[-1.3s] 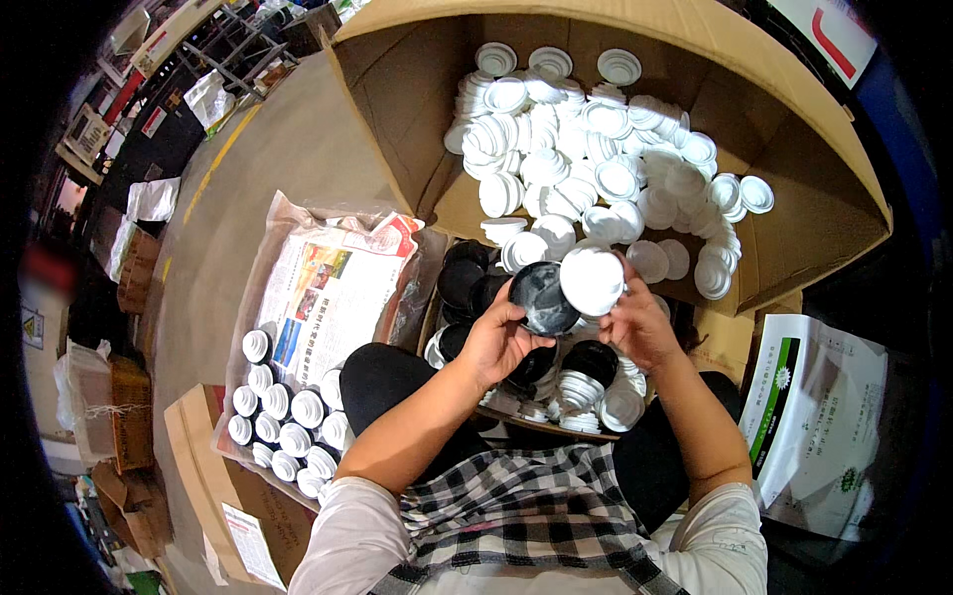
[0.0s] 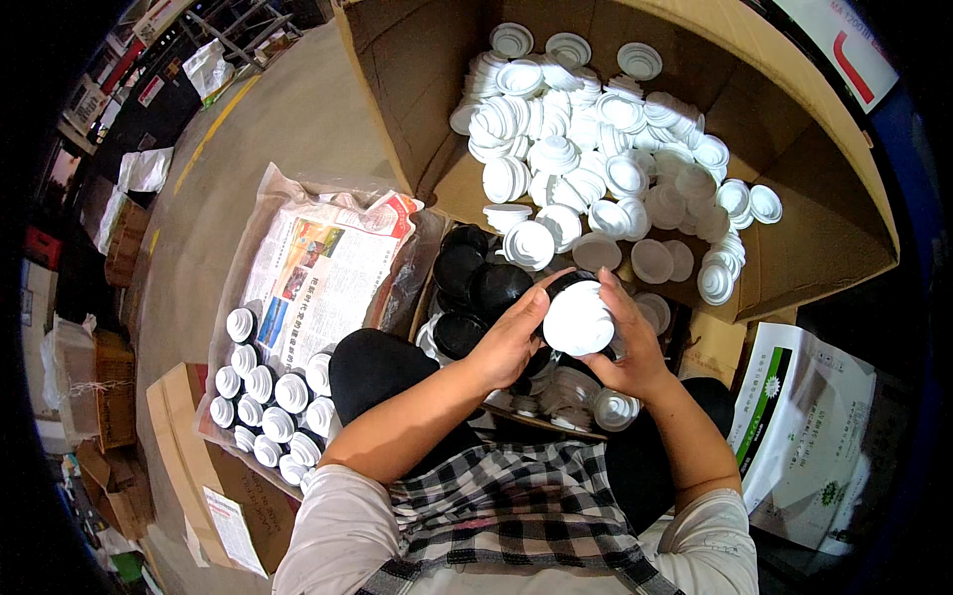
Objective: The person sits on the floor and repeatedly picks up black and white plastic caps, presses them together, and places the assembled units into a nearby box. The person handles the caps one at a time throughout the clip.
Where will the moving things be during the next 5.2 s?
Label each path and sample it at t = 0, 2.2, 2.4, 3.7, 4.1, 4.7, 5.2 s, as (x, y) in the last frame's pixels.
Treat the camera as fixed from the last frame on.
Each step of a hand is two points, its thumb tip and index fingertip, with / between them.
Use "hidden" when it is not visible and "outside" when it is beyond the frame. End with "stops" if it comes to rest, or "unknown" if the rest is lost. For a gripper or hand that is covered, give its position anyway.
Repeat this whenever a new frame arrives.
white plastic cap: (578, 318) hidden (259, 341) stops
white plastic cap: hidden hidden hidden (611, 451) (620, 491) (553, 519) (539, 514)
black plastic cap: hidden (469, 326) (474, 324) (516, 407) (532, 411) (533, 430) (537, 424)
left hand: (541, 285)/(574, 276) (282, 290)/(266, 279) (472, 340)/(459, 315) (450, 425)/(506, 421) (465, 425)/(524, 422) (475, 461)/(533, 425) unknown
right hand: (583, 351)/(602, 291) (620, 324)/(621, 313) (574, 316)/(570, 305) (676, 432)/(602, 388) (609, 518)/(650, 406) (538, 521)/(596, 478) (531, 513)/(581, 469)

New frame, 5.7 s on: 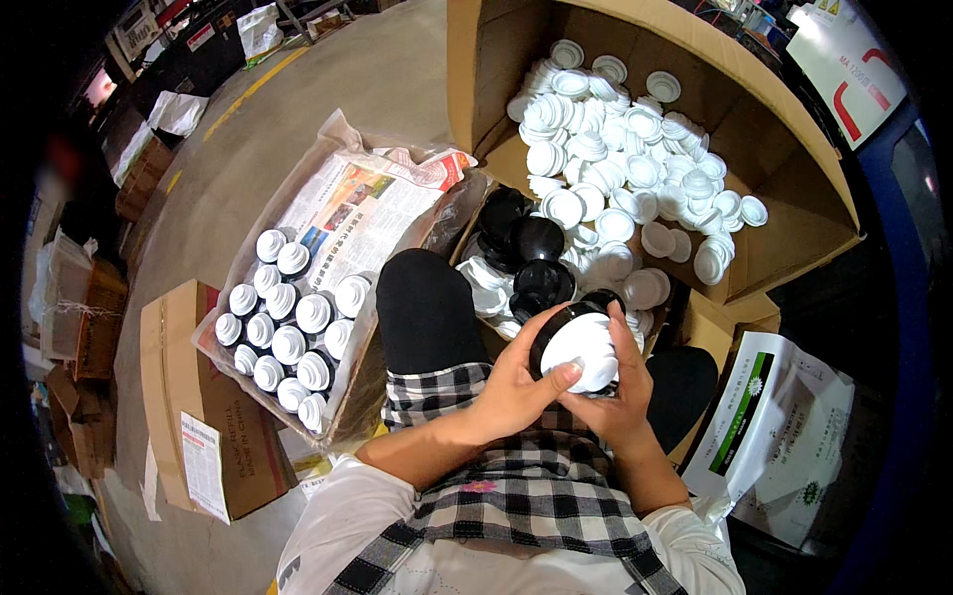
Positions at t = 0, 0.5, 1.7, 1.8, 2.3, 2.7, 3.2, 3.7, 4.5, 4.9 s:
white plastic cap: (581, 354) (571, 331) (318, 274) stops
white plastic cap: (589, 328) (589, 328) (589, 328) (589, 328) (593, 321) (605, 316) (581, 355) (622, 328) (581, 363) (584, 364)
black plastic cap: (603, 304) (603, 304) (603, 304) (603, 304) (599, 302) (605, 295) (583, 322) (547, 314) (566, 336) (571, 331)
left hand: (576, 369)/(567, 310) (575, 344)/(557, 306) (323, 288)/(309, 261) (326, 282)/(309, 256) (567, 323)/(564, 308) (548, 335)/(551, 333) (568, 311)/(575, 304) (520, 305)/(542, 273) (530, 322)/(575, 304) (536, 334)/(579, 311)
right hand: (551, 394)/(613, 319) (612, 293)/(579, 292) (674, 328)/(663, 323) (666, 325)/(660, 322) (581, 340)/(600, 303) (590, 333)/(615, 299) (569, 365)/(589, 341) (649, 325)/(616, 299) (558, 392)/(605, 337) (556, 392)/(606, 336)

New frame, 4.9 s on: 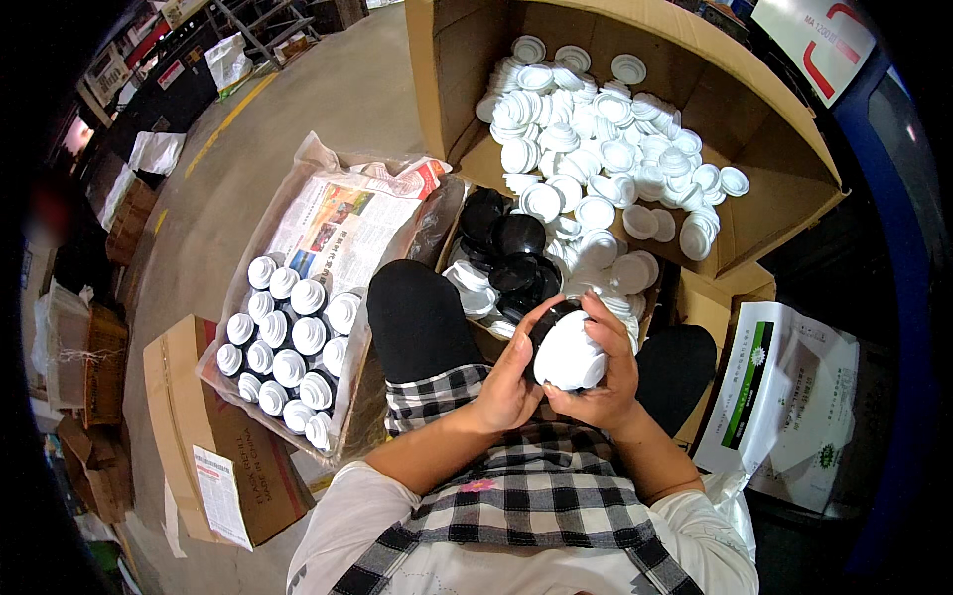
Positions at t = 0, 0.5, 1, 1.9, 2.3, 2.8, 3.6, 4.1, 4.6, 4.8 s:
white plastic cap: (570, 354) (565, 339) (551, 329) (373, 278) (370, 278) stops
black plastic cap: (549, 323) (545, 317) (532, 314) hidden hidden hidden hidden hidden hidden hidden
white plastic cap: hidden hidden hidden hidden (639, 221) (638, 221) (596, 294) (574, 313) stops
black plastic cap: hidden hidden hidden hidden hidden (528, 272) (535, 293) (541, 291) stops
left hand: (520, 330)/(562, 302) (568, 363)/(550, 301) (553, 348)/(530, 301) (362, 276)/(368, 263) (386, 240)/(380, 229) (524, 271)/(519, 252) (494, 288)/(512, 265) (524, 320)/(534, 288) stops
right hand: (549, 384)/(589, 323) (614, 334)/(592, 282) (602, 295)/(559, 285) (598, 318)/(582, 319) (618, 278)/(612, 278) (632, 244)/(633, 228) (574, 330)/(609, 267) (543, 344)/(606, 289) stops

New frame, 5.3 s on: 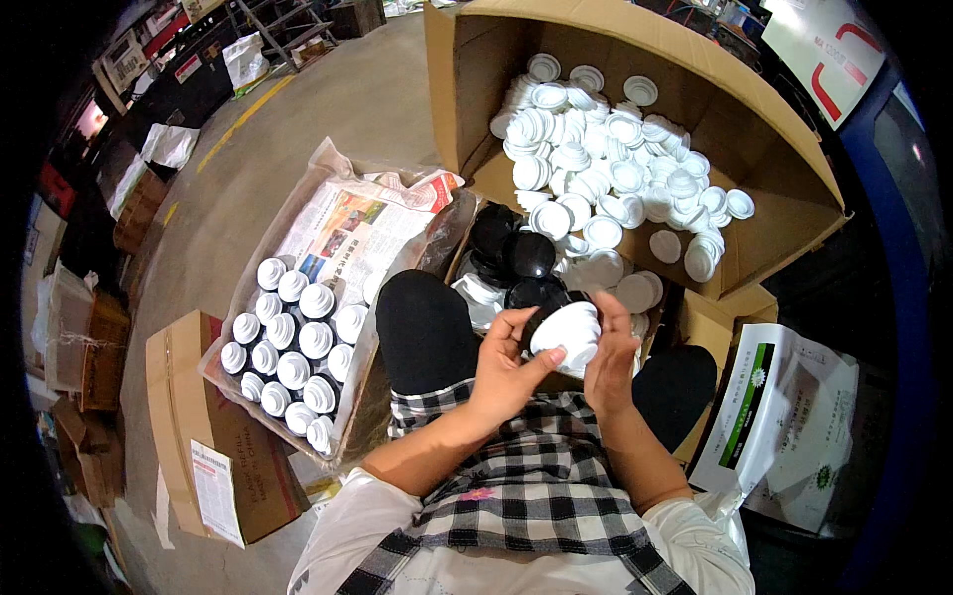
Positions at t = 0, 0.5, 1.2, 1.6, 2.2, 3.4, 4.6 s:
white plastic cap: (567, 336) (561, 340) (351, 277) stops
white plastic cap: hidden hidden hidden hidden (606, 261) (581, 343) (576, 351)
left hand: (562, 352)/(539, 313) (562, 358)/(544, 320) (337, 279)/(337, 269) (451, 278)/(450, 264) (530, 331)/(531, 313) (511, 334)/(537, 300) (568, 374)/(558, 317)
right hand: (627, 337)/(593, 294) (602, 307)/(571, 292) (628, 323)/(612, 320) (553, 323)/(560, 316) (593, 272)/(620, 253) (564, 378)/(602, 316) (627, 324)/(580, 298)

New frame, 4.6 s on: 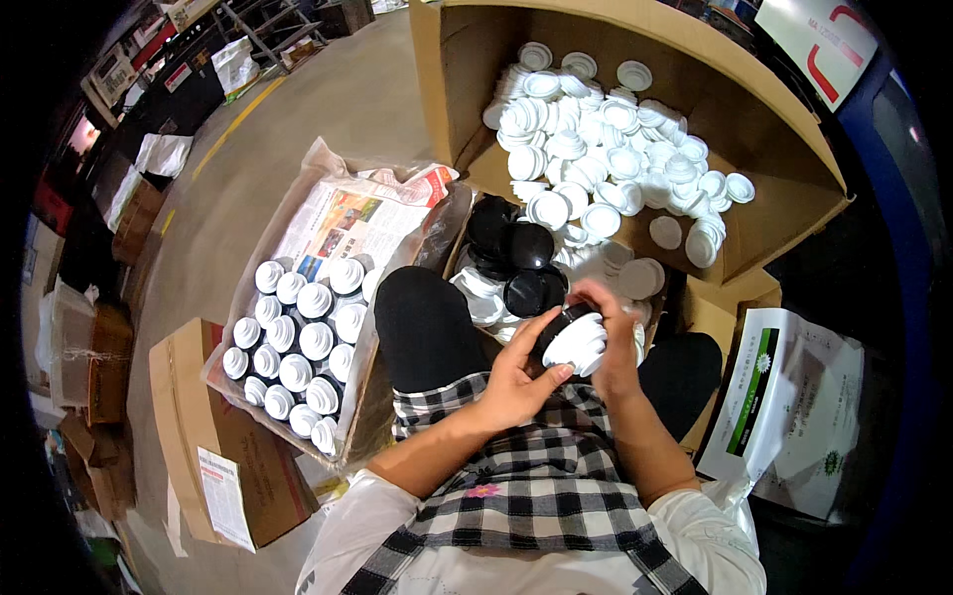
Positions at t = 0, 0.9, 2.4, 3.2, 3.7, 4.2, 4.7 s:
white plastic cap: (576, 344) (312, 246) (315, 258) stops
black plastic cap: (557, 326) (297, 249) hidden hidden hidden hidden hidden
white plastic cap: hidden hidden (632, 277) (620, 328) (607, 345) (606, 346) (587, 359)
black plastic cap: hidden hidden (567, 282) (563, 314) (562, 315) (557, 334) (553, 339)
left hand: (570, 366)/(557, 309) (310, 245)/(292, 245) (525, 260)/(563, 246) (522, 299)/(562, 270) (516, 308)/(556, 276) (522, 303)/(578, 286) (520, 304)/(584, 315)
right hand: (628, 314)/(579, 289) (614, 320)/(600, 320) (642, 272)/(646, 263) (597, 358)/(644, 317) (574, 383)/(642, 349) (590, 389)/(636, 337) (584, 405)/(606, 354)

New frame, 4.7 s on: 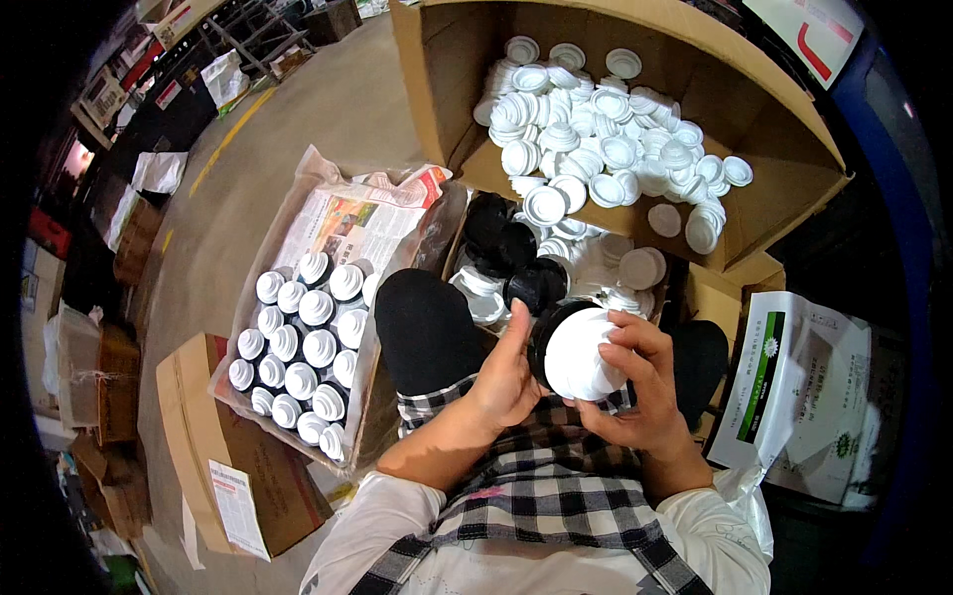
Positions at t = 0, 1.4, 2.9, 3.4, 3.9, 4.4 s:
white plastic cap: (585, 354) (582, 333) (293, 264) stops
black plastic cap: (551, 335) (566, 317) hidden hidden hidden hidden
white plastic cap: hidden hidden hidden (611, 194) (629, 278) (625, 302)
black plastic cap: hidden hidden hidden hidden (509, 242) (576, 317)
left hand: (516, 302)/(582, 308) (587, 345)/(570, 308) (281, 272)/(272, 267) (438, 262)/(431, 251) (507, 247)/(495, 237) (551, 314)/(561, 289)
right hand: (586, 400)/(604, 348) (622, 296)/(591, 293) (606, 329)/(608, 328) (595, 223)/(600, 215) (652, 308)/(647, 266) (635, 327)/(603, 290)

